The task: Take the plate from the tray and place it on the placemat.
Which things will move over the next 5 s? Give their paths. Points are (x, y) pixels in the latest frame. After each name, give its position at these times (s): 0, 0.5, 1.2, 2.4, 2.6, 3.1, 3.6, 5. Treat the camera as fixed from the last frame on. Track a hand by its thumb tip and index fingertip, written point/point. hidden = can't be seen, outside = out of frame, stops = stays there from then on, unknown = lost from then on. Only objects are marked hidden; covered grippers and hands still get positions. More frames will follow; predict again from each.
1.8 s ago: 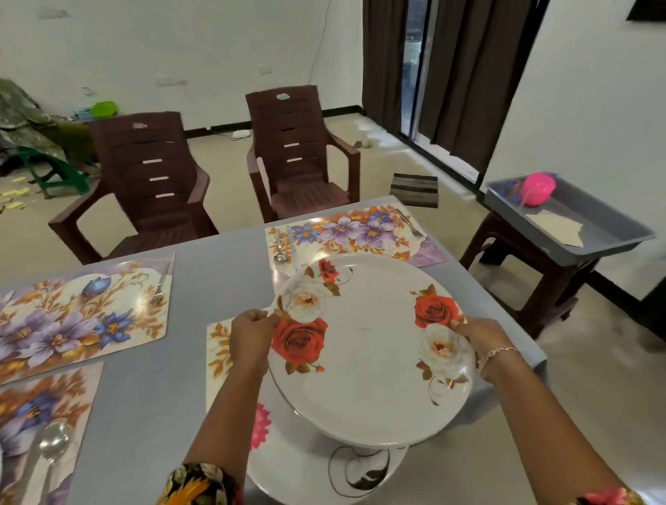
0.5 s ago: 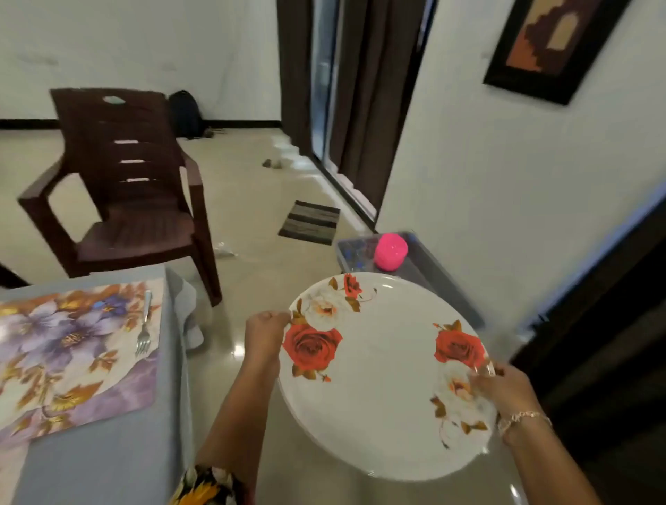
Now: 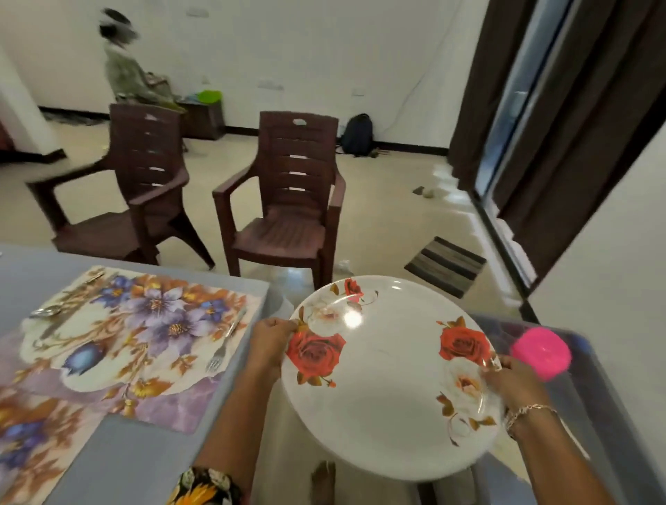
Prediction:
white plate with red and white roses: (391, 375) (309, 239) (227, 224) (183, 284) (180, 283) (126, 248) (48, 200) outside
white plate with red and white roses: hidden hidden hidden hidden (187, 285) (127, 263) stops
left hand: (296, 320)/(296, 326) (238, 229)/(235, 230) (181, 253)/(177, 259) (156, 358)/(163, 377) (153, 353)/(163, 375) (75, 316)/(88, 330) outside/(10, 236) outside
right hand: (486, 373)/(480, 365) (357, 226)/(354, 222) (245, 207)/(243, 206) (172, 257)/(173, 252) (171, 259)/(175, 245) (121, 225)/(124, 218) (54, 184)/(43, 183) outside

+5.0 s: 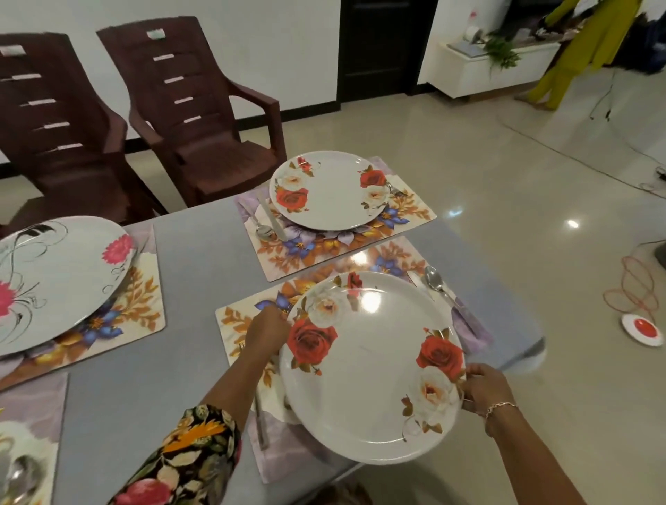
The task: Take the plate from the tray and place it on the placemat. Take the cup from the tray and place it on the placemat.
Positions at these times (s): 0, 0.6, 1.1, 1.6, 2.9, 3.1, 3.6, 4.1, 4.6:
left hand: (283, 323)/(280, 322) (205, 363)/(200, 352) outside unknown
right hand: (456, 385)/(454, 377) (366, 370)/(357, 353) outside outside unknown

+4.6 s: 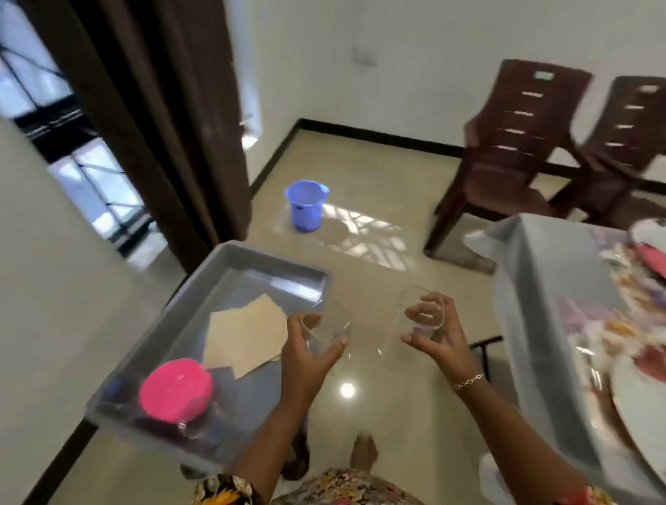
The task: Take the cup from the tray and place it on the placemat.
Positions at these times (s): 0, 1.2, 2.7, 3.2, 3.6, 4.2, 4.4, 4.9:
clear glass cup: (414, 321) outside outside outside hidden hidden hidden hidden
clear glass cup: (326, 329) outside outside outside outside outside outside outside
left hand: (348, 341)/(322, 319) outside outside outside outside outside outside outside
right hand: (401, 343)/(419, 301) outside outside outside outside outside outside outside

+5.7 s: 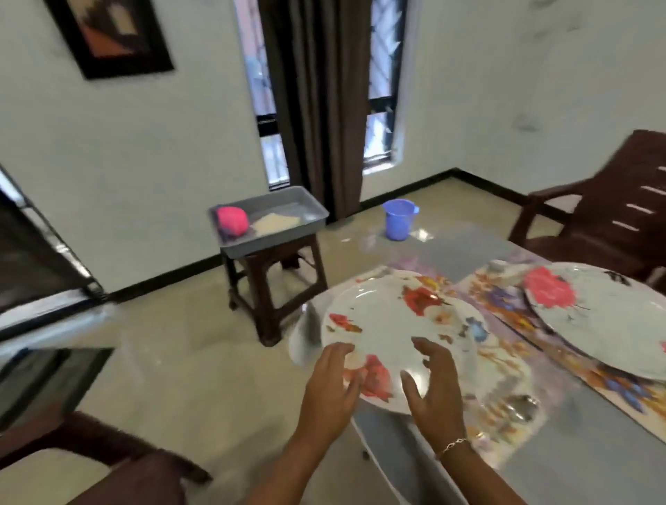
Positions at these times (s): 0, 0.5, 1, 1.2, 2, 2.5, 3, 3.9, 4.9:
clear glass cup: hidden hidden (231, 233) (231, 233) (231, 233) (231, 233) (225, 233) (282, 184) (438, 169)
clear glass cup: hidden hidden hidden (220, 210) (220, 210) (220, 210) (221, 210) (255, 177) (412, 166)
left hand: (365, 368)/(359, 354) (268, 290)/(264, 278) (232, 243)/(227, 235) (219, 224)/(216, 217) (206, 210)/(204, 203) (212, 211)/(204, 202) (220, 214)/(216, 205) (253, 164)/(254, 167) (420, 158)/(422, 156)
right hand: (405, 366)/(413, 334) (297, 280)/(301, 262) (274, 248)/(273, 231) (252, 232)/(251, 216) (235, 229)/(240, 222) (230, 238)/(237, 225) (219, 233)/(228, 225) (276, 183)/(296, 183) (444, 162)/(461, 172)

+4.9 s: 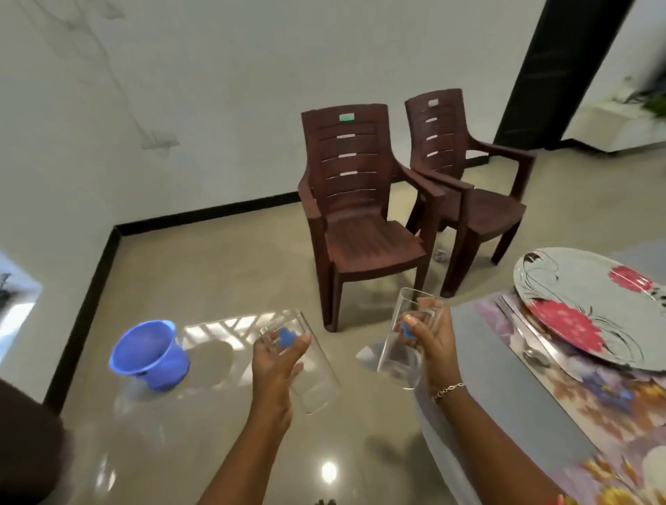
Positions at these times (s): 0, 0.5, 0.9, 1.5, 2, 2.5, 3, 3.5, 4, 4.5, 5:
clear glass cup: (409, 338) (413, 242) (467, 228) (537, 233) (612, 318) (637, 396) (647, 393) stops
clear glass cup: (300, 360) (360, 226) (432, 201) (534, 200) (631, 254) (665, 269) outside outside outside outside outside
left hand: (312, 339)/(288, 325) (377, 229)/(363, 210) (443, 209)/(440, 194) (533, 213)/(557, 204) (616, 279)/(659, 269) (654, 289)/outside (659, 246)/outside outside outside outside outside
right hand: (405, 320)/(413, 301) (404, 230)/(423, 223) (459, 215)/(486, 219) (536, 223)/(569, 241) (615, 304)/(643, 354) (647, 380)/outside (649, 273)/outside outside outside outside outside

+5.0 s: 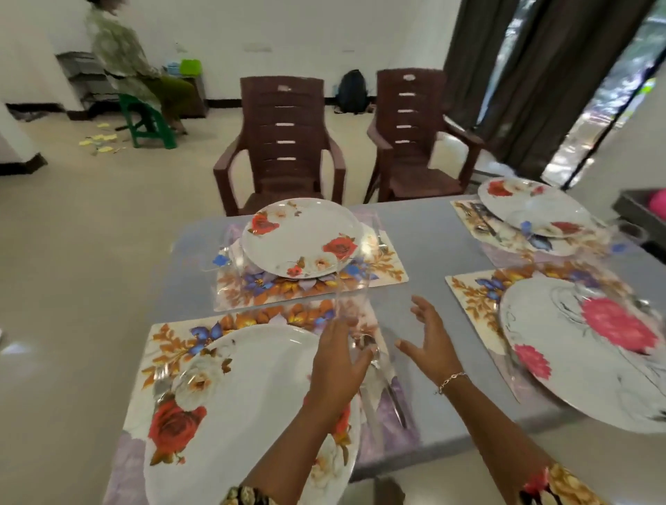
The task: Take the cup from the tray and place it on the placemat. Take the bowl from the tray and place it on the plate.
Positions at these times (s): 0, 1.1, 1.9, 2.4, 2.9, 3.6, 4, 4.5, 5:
pink plastic bowl: (660, 200) (660, 200) (660, 200) (660, 200) (660, 200) outside outside outside outside
left hand: (373, 340)/(360, 315) outside outside outside outside (654, 199)/(658, 206) outside outside outside
right hand: (393, 341)/(411, 300) outside outside outside outside outside outside outside outside

